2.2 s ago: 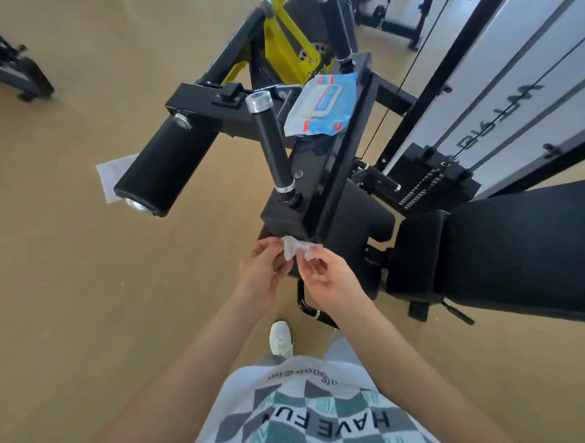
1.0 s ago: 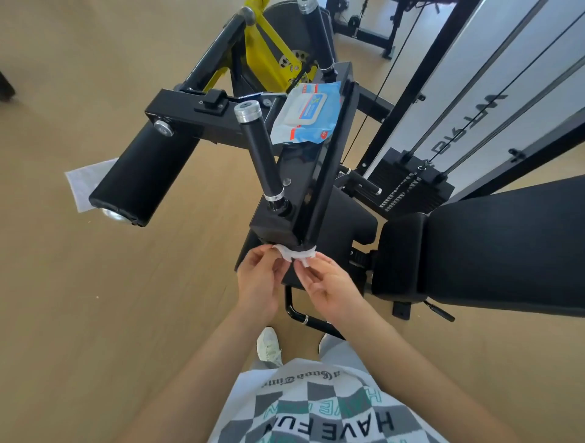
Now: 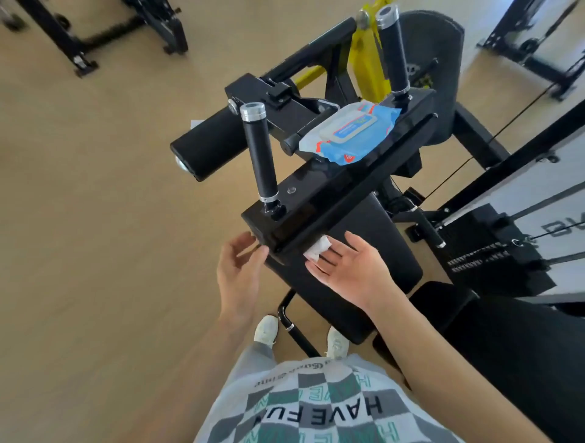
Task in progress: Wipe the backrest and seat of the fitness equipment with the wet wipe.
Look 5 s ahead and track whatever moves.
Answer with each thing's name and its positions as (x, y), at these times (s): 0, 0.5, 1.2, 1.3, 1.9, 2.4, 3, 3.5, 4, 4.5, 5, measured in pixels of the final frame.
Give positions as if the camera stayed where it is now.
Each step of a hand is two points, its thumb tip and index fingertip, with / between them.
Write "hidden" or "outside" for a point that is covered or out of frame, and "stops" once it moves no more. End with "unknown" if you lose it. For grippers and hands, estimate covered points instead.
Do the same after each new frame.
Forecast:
white wet wipe: (317, 248) (298, 266) (331, 236) (344, 225) (341, 225) (366, 201) (399, 170) (427, 149) (437, 135) (433, 133) (432, 130)
left hand: (264, 247)/(254, 236) (269, 242)/(255, 232) (328, 231)/(318, 204) (338, 214)/(330, 186) (332, 202)/(320, 170) (332, 204)/(320, 170) (341, 193)/(337, 174) (373, 160)/(375, 120) stops
right hand: (345, 238)/(319, 240) (334, 241)/(305, 254) (364, 217)/(335, 228) (378, 207)/(348, 217) (376, 208)/(346, 217) (398, 189)/(367, 192) (430, 166)/(402, 164) (459, 149)/(429, 148) (469, 119)/(431, 127) (463, 102)/(421, 125) (459, 102)/(417, 127)

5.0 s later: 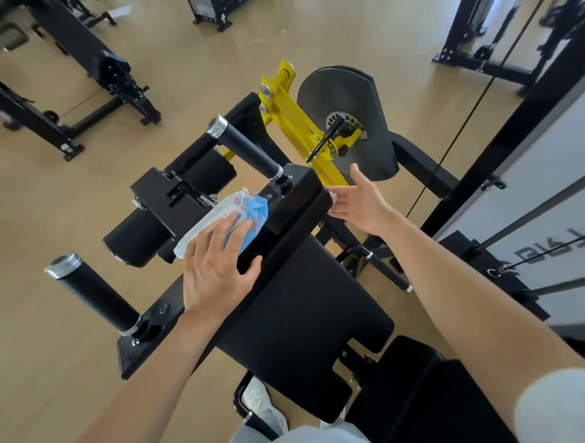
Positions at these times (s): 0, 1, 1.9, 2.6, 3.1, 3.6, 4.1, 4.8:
white wet wipe: (333, 198) (314, 226) (248, 315) outside outside outside outside outside
left hand: (253, 254)/(242, 220) (249, 256)/(240, 220) (200, 318)/(199, 298) (295, 437)/(304, 441) outside outside outside outside
right hand: (350, 168)/(318, 196) (312, 237)/(315, 216) (255, 316)/(244, 311) outside outside outside outside outside

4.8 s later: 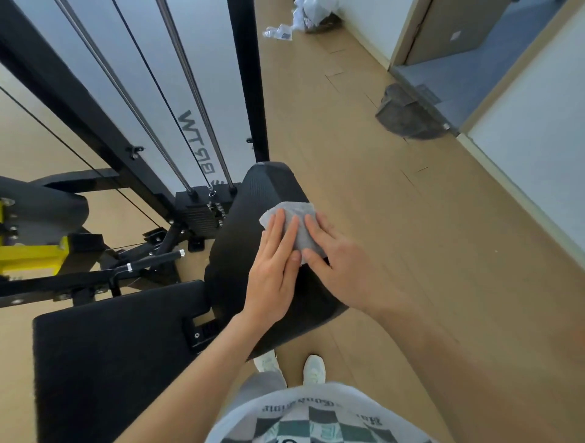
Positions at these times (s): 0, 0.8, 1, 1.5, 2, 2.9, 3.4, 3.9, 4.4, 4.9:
white wet wipe: (294, 227) (247, 196) (237, 214) (224, 235) (217, 245) (209, 269) (204, 282) (208, 296) (210, 313) (214, 318)
left hand: (294, 251)/(289, 221) (241, 201)/(240, 186) (230, 220)/(229, 206) (223, 241)/(217, 224) (216, 253)/(210, 239) (205, 278)/(205, 274) (204, 283)/(203, 281) (210, 304)/(208, 301) (217, 326)/(217, 323) (218, 328)/(216, 324)
right hand: (306, 245)/(309, 207) (247, 186)/(244, 175) (243, 201)/(246, 197) (226, 230)/(224, 219) (217, 245)/(217, 239) (206, 264)/(205, 264) (207, 273)/(206, 276) (205, 287)/(204, 293) (207, 304)/(206, 304) (210, 317)/(213, 317)

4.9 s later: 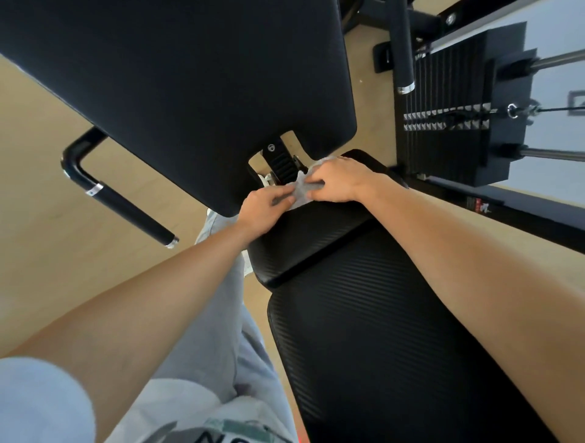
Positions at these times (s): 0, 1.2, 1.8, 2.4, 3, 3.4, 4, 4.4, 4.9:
white wet wipe: (304, 188) (290, 222) (292, 220) (286, 228) (266, 243) (270, 275) (326, 316) (417, 425) outside
left hand: (292, 198)/(295, 186) (279, 241)/(281, 224) (278, 241)/(282, 225) (270, 245)/(268, 230) (259, 258)/(260, 242) (269, 275)/(267, 279) (293, 325)/(301, 328) (360, 390)/(374, 376) outside
right hand: (308, 189)/(305, 182) (301, 234)/(304, 223) (311, 225)/(311, 207) (302, 232)/(307, 224) (275, 253)/(268, 243) (293, 276)/(299, 297) (329, 347)/(335, 318) outside/(427, 437) outside

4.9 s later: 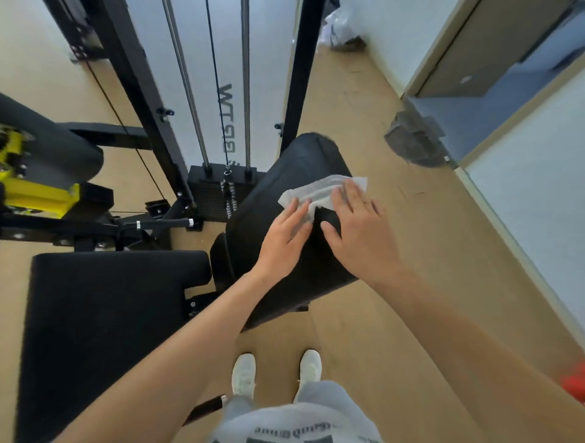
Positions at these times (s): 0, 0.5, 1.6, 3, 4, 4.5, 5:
white wet wipe: (320, 194) (335, 171) (359, 241) (290, 310) (249, 325) (242, 332) (233, 336)
left hand: (309, 223)/(309, 198) (334, 192)/(345, 170) (360, 261)/(363, 238) (284, 312)/(281, 310) (242, 325)/(239, 324) (235, 334)/(235, 332) (222, 342)/(226, 336)
right hand: (325, 223)/(336, 189) (362, 202)/(355, 189) (375, 261)/(382, 245) (302, 309)/(304, 300) (262, 325)/(261, 321) (250, 335)/(251, 331) (242, 340)/(243, 341)

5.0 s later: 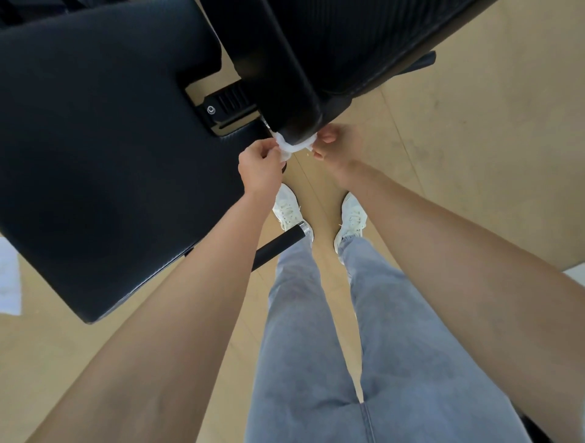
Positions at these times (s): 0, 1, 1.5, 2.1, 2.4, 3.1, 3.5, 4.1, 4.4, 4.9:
white wet wipe: (293, 144) (328, 78) hidden hidden hidden hidden hidden hidden hidden hidden
left hand: (278, 157)/(281, 146) (227, 98)/(234, 63) unknown
right hand: (310, 147)/(311, 148) (465, 18)/outside unknown

